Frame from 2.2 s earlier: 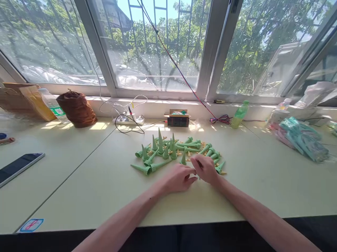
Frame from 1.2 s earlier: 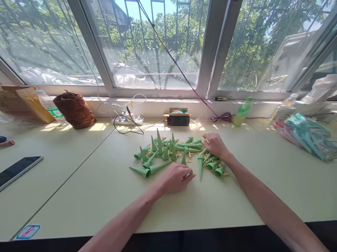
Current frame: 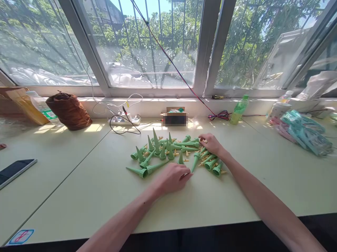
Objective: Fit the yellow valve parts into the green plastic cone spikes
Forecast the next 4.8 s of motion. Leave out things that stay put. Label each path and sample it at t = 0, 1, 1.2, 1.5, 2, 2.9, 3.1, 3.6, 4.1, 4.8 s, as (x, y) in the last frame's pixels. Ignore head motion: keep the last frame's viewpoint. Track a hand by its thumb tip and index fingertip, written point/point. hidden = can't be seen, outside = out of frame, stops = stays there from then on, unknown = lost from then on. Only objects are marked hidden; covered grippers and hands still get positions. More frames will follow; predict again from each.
green plastic cone spike: (181, 158) (180, 156) (180, 156) (180, 155) (174, 150) (175, 150) (175, 151) (176, 152) stops
small yellow valve part: (201, 141) (191, 146) (187, 149) (186, 153) (187, 152) (187, 152) (187, 152) (184, 154) stops
left hand: (191, 173)/(184, 181) (182, 159)/(181, 156) (182, 159)/(180, 163) (182, 158)/(177, 164) (179, 152)/(176, 157) (179, 153)/(176, 158) (180, 154)/(178, 158) stops
right hand: (201, 141)/(197, 139) (194, 147)/(189, 148) (190, 149)/(188, 151) (189, 151)/(187, 152) (189, 151)/(187, 153) (191, 151)/(189, 154) (189, 152)/(188, 156) (186, 155)/(185, 157) (186, 156)/(184, 157) (186, 154)/(187, 160)

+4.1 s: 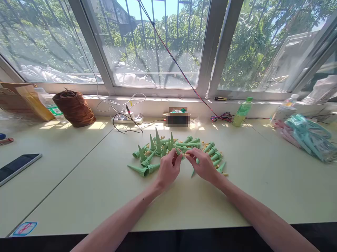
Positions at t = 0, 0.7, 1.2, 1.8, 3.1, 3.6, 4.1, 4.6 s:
left hand: (182, 155)/(182, 156) (182, 156)/(182, 158) (182, 155)/(181, 158) (182, 156)/(180, 161) (183, 155)/(181, 159) (182, 156)/(180, 160) (182, 155)/(179, 160) (182, 155)/(178, 161)
right hand: (188, 156)/(185, 158) (188, 154)/(189, 161) (186, 158)/(186, 157) (187, 156)/(190, 163) (187, 155)/(189, 160) (187, 156)/(189, 162) (187, 156)/(186, 158) (186, 158)/(186, 157)

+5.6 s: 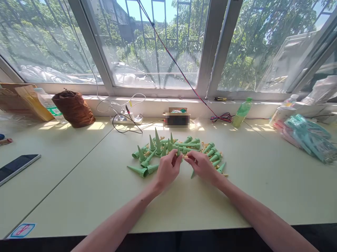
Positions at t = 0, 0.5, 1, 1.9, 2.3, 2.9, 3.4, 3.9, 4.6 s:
green plastic cone spike: (179, 153) (179, 153) (179, 153) (181, 154) (180, 157) stops
left hand: (182, 156)/(176, 162) (181, 155)/(176, 162) (181, 156)/(176, 162) (186, 161)/(181, 161) (186, 161)/(183, 158) (186, 161)/(183, 161) (186, 160)/(182, 161) (186, 160)/(182, 163) (184, 160)/(177, 165)
right hand: (186, 158)/(188, 162) (186, 158)/(189, 162) (186, 159)/(189, 163) (189, 155)/(193, 163) (190, 155)/(191, 162) (190, 155)/(193, 163) (189, 156)/(194, 165) (189, 155)/(195, 164) (201, 144)/(206, 154)

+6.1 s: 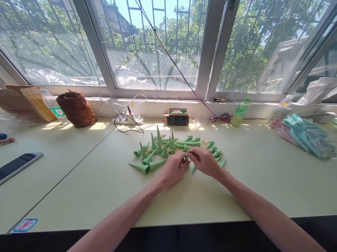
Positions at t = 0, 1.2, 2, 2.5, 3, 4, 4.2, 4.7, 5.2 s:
green plastic cone spike: (186, 157) (135, 135) (145, 142) (147, 144) stops
green plastic cone spike: (141, 168) (141, 168) (141, 168) (141, 168) (142, 169) (146, 170) (171, 164) (180, 159) (187, 154)
left hand: (187, 162)/(188, 163) (141, 134)/(136, 139) (150, 143)/(144, 148) (141, 139)/(141, 147) (155, 152)/(149, 162) (154, 168)/(147, 171) (179, 163)/(178, 161) (188, 156)/(193, 154) (193, 156)/(192, 145)
right hand: (189, 154)/(189, 158) (194, 150)/(193, 157) (192, 151)/(192, 158) (192, 151)/(193, 158) (191, 151)/(194, 160) (191, 151)/(195, 160) (192, 150)/(194, 158) (198, 144)/(198, 149) (204, 140)/(203, 143)

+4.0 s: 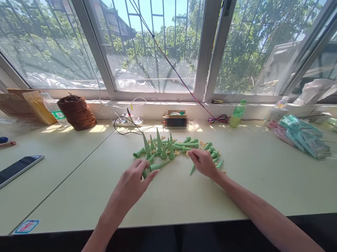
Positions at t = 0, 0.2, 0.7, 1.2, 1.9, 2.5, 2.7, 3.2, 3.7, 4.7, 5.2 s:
green plastic cone spike: (146, 172) (170, 165) (178, 160) (185, 156) (187, 157) (188, 157) (188, 157) (188, 156) (184, 152) (181, 151) (184, 155)
small yellow valve part: hidden hidden hidden hidden hidden hidden (200, 147) (201, 144) (191, 148) stops
left hand: (153, 169)/(146, 172) (177, 164)/(177, 163) (186, 158)/(191, 155) (191, 158)/(191, 147) (188, 160)/(188, 161) (189, 161)/(189, 162) (190, 161)/(189, 162) (189, 160)/(187, 162) (186, 152)/(185, 156) (181, 148)/(181, 152) (188, 152)/(181, 158)
right hand: (190, 153)/(193, 161) (191, 151)/(193, 160) (197, 145)/(196, 151) (203, 142)/(202, 145) (201, 149)/(200, 151) (201, 150)/(199, 149) (201, 150)/(199, 149) (202, 145)/(199, 144) (194, 148)/(190, 148) stops

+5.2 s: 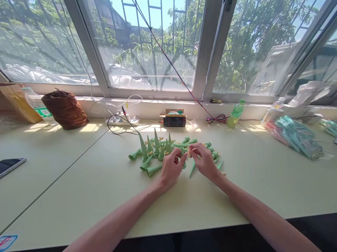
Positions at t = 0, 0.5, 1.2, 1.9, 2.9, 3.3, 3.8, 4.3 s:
left hand: (187, 154)/(180, 159) (186, 154)/(182, 154) (186, 160)/(183, 164) (182, 149)/(180, 158) (184, 151)/(183, 157) (185, 153)/(184, 156) (185, 155)/(185, 156) (185, 160)/(185, 158)

